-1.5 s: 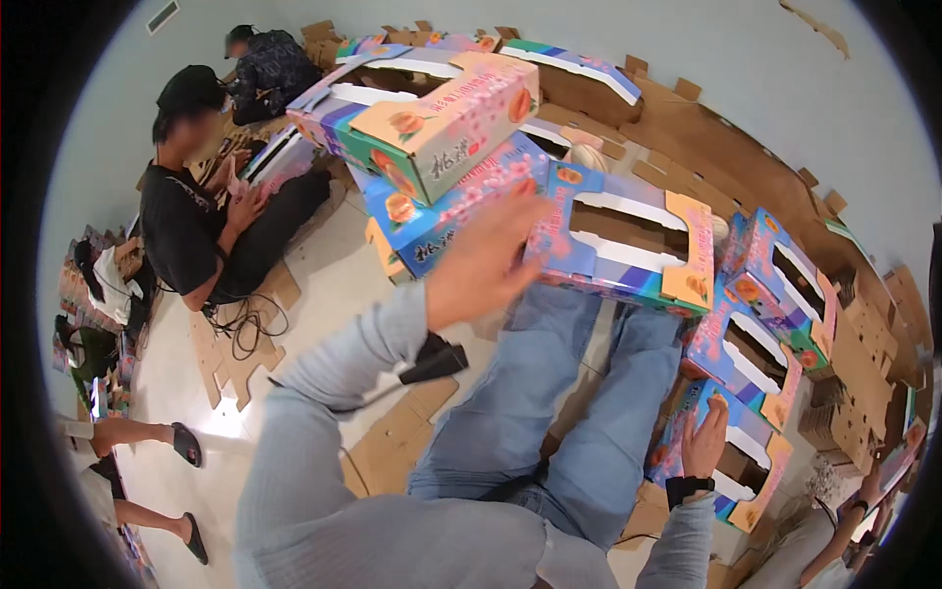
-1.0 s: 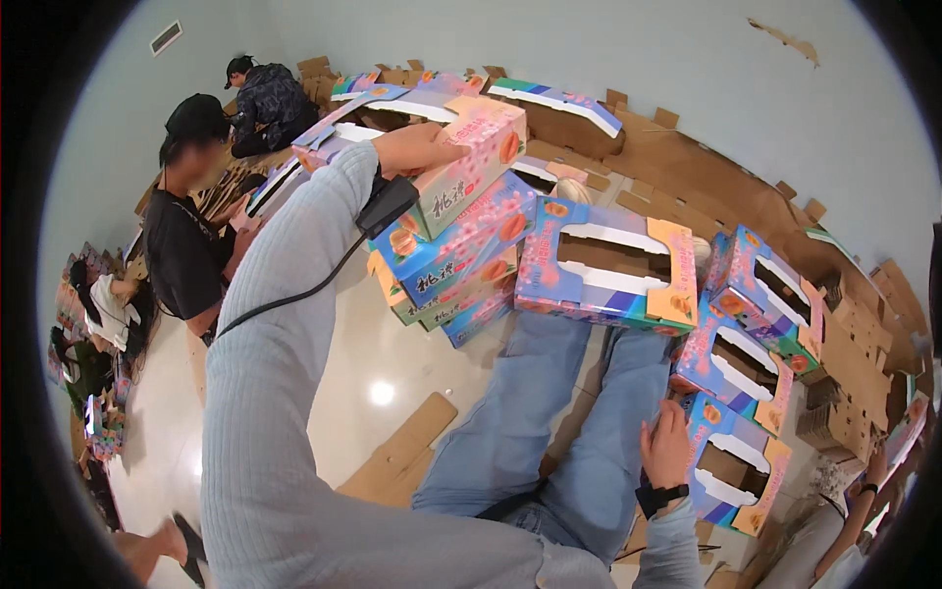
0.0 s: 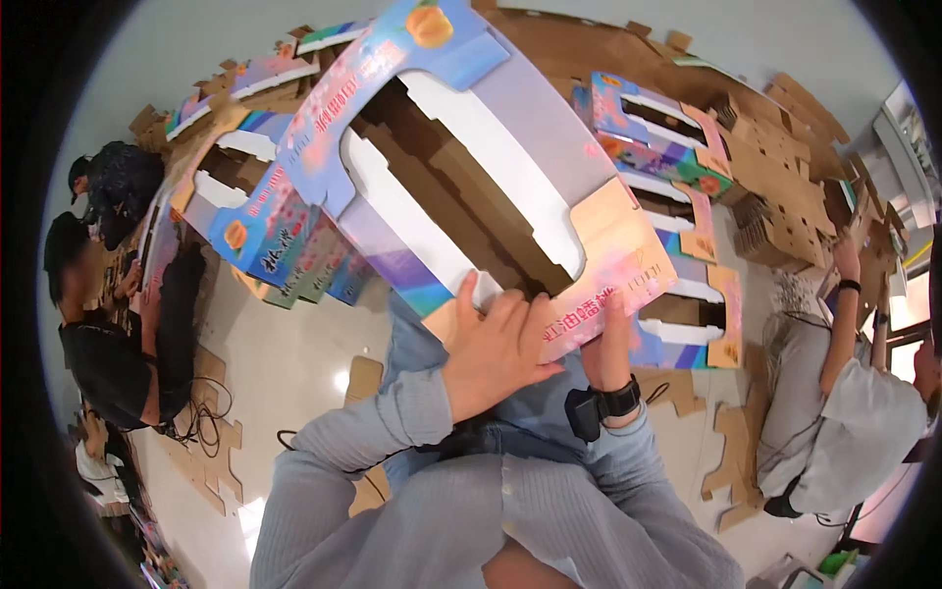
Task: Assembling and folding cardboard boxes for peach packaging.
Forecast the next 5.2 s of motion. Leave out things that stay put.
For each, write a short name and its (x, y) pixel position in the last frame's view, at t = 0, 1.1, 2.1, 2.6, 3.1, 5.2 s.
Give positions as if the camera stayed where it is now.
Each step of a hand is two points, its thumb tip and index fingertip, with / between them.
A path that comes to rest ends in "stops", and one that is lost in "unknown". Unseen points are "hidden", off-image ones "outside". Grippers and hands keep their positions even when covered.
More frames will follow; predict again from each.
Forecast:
colorful peach packaging box: (471, 184) (500, 351) stops
left hand: (555, 371)/(538, 298) (453, 364)/(469, 318) (461, 397)/(482, 352) (437, 427)/(461, 360) (446, 405)/(466, 351) (464, 435)/(475, 369)
right hand: (611, 292)/(601, 269) (625, 312)/(637, 292) (559, 436)/(571, 365) (563, 434)/(576, 359) (488, 454)/(496, 369) (556, 435)/(566, 362)

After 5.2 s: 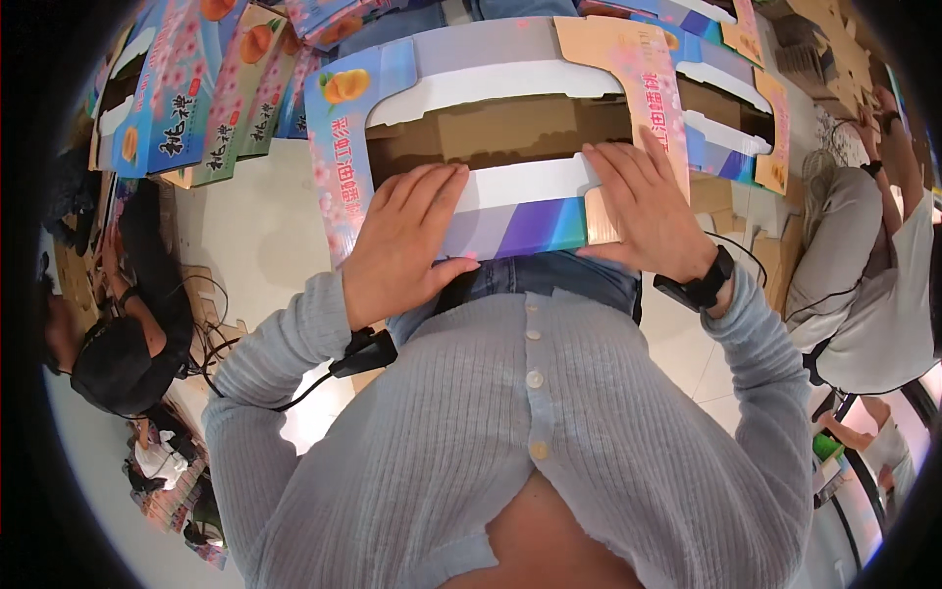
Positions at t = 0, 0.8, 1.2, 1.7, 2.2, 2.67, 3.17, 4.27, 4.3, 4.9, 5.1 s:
colorful peach packaging box: (497, 140) (502, 134) (517, 90) (545, 15) outside outside outside outside outside (518, 2) outside
left hand: (465, 263)/(465, 170) (605, 187)/(589, 135) (625, 137)/(605, 105) (648, 49)/(645, 27) (608, 36)/(612, 7) (554, 86)/(572, 17) (540, 103)/(562, 25) (512, 164)/(549, 62) (511, 167)/(548, 65) unknown
right hand: (585, 251)/(593, 150) (634, 276)/(663, 249) (614, 197)/(643, 148) (646, 121)/(703, 50) (629, 128)/(711, 16) (620, 171)/(705, 17) (614, 189)/(705, 13) (599, 191)/(728, 26) (598, 194)/(730, 29) (599, 191)/(742, 43) (601, 190)/(747, 48)

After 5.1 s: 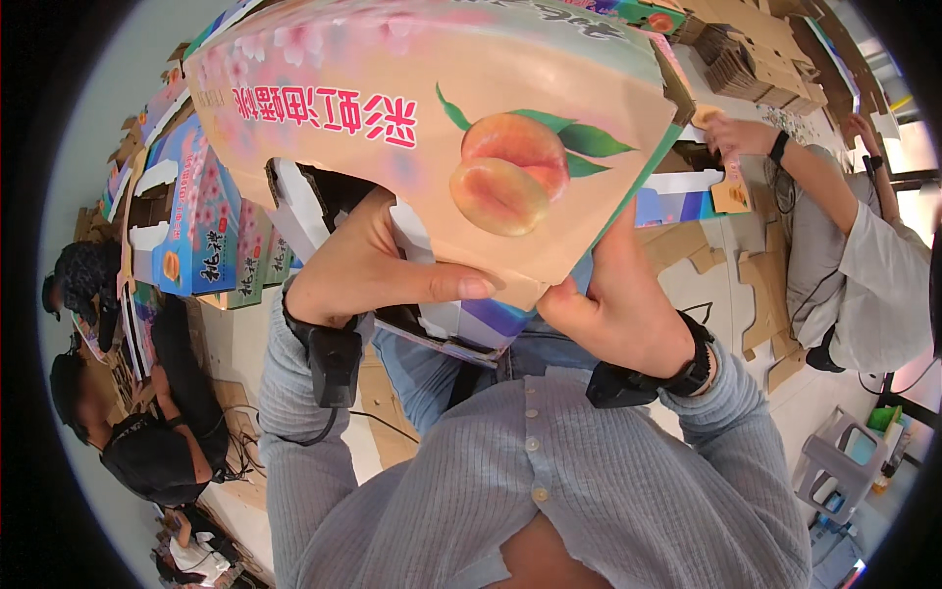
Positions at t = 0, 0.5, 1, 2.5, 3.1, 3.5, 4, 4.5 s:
colorful peach packaging box: (442, 162) (435, 166) (431, 169) (477, 165) (530, 197) (506, 179) (444, 192) (443, 189)
left hand: (479, 291)/(492, 204) (472, 293)/(488, 205) (467, 292)/(486, 201) (558, 247)/(530, 183) (390, 230)/(353, 212) (365, 220)/(303, 166) (316, 297)/(267, 223) (259, 252)/(217, 163)
right hand: (536, 280)/(612, 123) (530, 282)/(608, 123) (519, 320)/(565, 143) (612, 207)/(610, 160) (656, 198)/(621, 189) (632, 205)/(596, 201) (672, 137)/(674, 99) (594, 158)/(590, 76)

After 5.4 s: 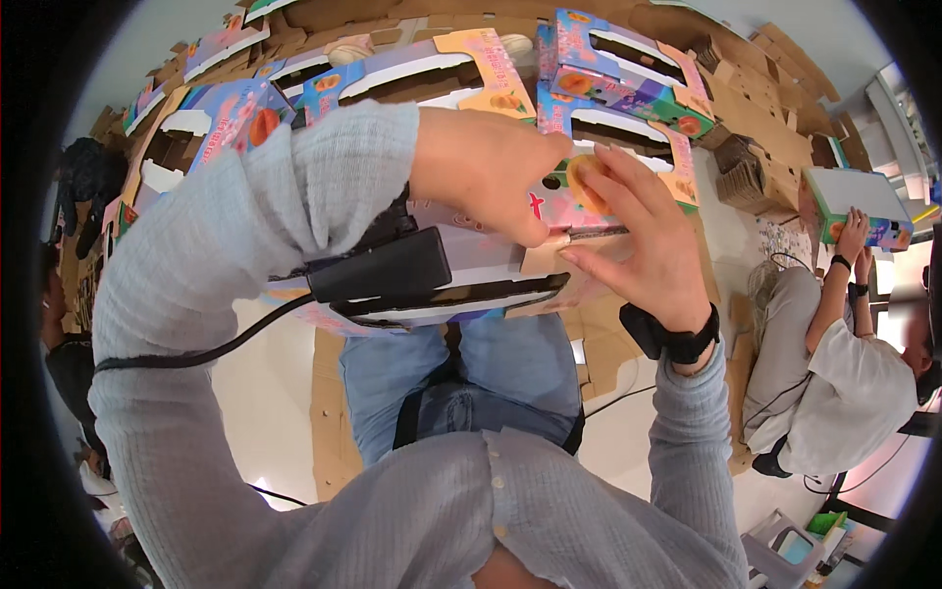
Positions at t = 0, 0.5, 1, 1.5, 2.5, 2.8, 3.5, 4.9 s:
colorful peach packaging box: (464, 243) (482, 249) (496, 239) (491, 239) (488, 246) (491, 247) (460, 258) (470, 238)
left hand: (536, 237)/(551, 157) (544, 235)/(574, 149) (555, 261)/(578, 162) (544, 254)/(564, 161) (538, 254)/(566, 164) (540, 260)/(567, 171) (539, 237)/(531, 129) (427, 289)/(428, 168)
right hand: (574, 251)/(591, 172) (591, 319)/(604, 289) (578, 254)/(528, 242) (572, 244)/(528, 238) (573, 250)/(528, 260) (578, 254)/(532, 244) (548, 260)/(528, 265) (459, 281)/(470, 246)

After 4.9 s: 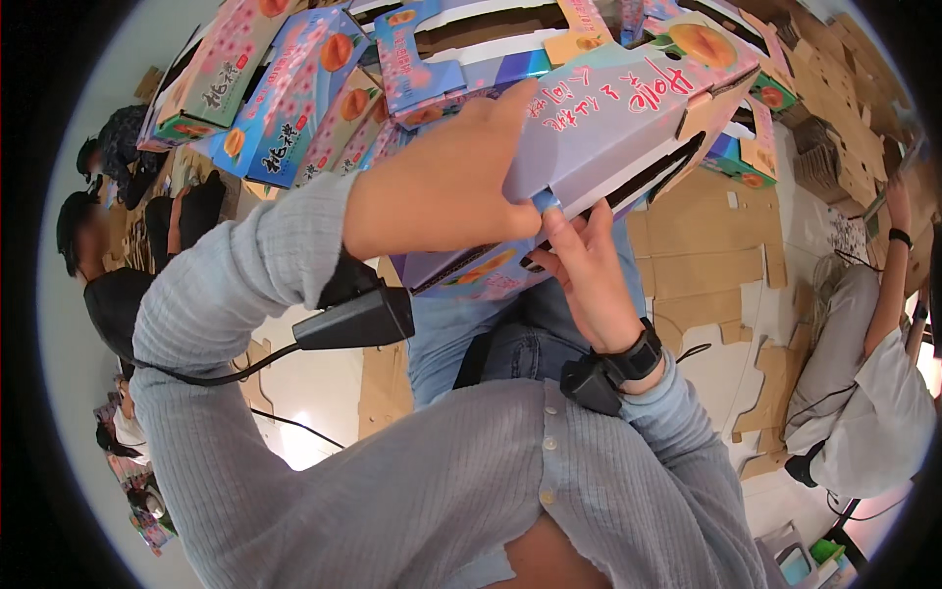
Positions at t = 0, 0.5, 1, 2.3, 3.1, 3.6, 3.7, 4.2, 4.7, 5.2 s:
colorful peach packaging box: (567, 165) (576, 164) (578, 170) (547, 142) (538, 237) (528, 248) (524, 249) (523, 251) (528, 255) (533, 252)
left hand: (518, 211)/(526, 89) (518, 210)/(529, 106) (504, 229)/(527, 111) (425, 169)/(432, 119) (511, 398)/(555, 354) (591, 209)/(587, 159) (588, 206)/(579, 161) (594, 213)/(588, 167) (595, 238)/(587, 170) (588, 256)/(590, 175)
right hand: (554, 207)/(562, 177) (550, 200)/(564, 177) (542, 203)/(566, 179) (636, 257)/(626, 221) (672, 252)/(647, 164) (671, 260)/(644, 172) (680, 256)/(673, 161) (616, 296)/(630, 221) (614, 296)/(628, 220) (713, 278)/(737, 187)

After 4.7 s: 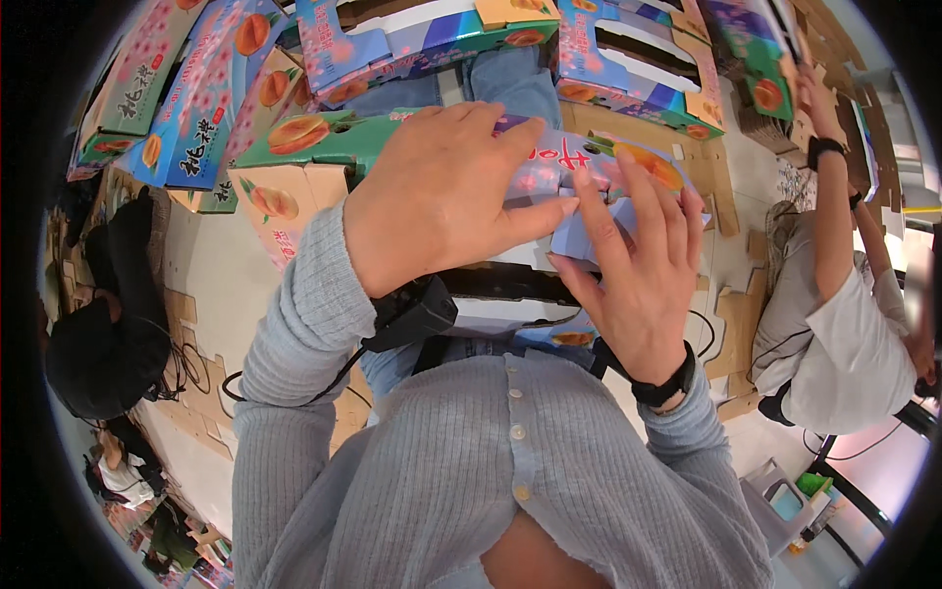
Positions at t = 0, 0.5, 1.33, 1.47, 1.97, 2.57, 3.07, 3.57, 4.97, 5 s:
colorful peach packaging box: (471, 228) (477, 225) (484, 230) (483, 231) (470, 220) (502, 190) (499, 236) (492, 229) (495, 218) (496, 217)
left hand: (544, 203)/(530, 130) (539, 222)/(534, 134) (577, 247)/(568, 147) (579, 250)/(570, 152) (573, 252)/(588, 155) (327, 176)/(316, 69) (347, 145)/(349, 111) (413, 162)/(425, 112) (482, 187)/(499, 103) (489, 186)/(507, 103)
right hand: (569, 261)/(580, 180) (676, 235)/(692, 140) (666, 225)/(660, 162) (682, 222)/(668, 171) (684, 196)/(665, 164) (746, 198)/(713, 153) (694, 142)/(661, 134) (668, 124)/(635, 131) (446, 329)/(463, 226) (441, 329)/(461, 225)

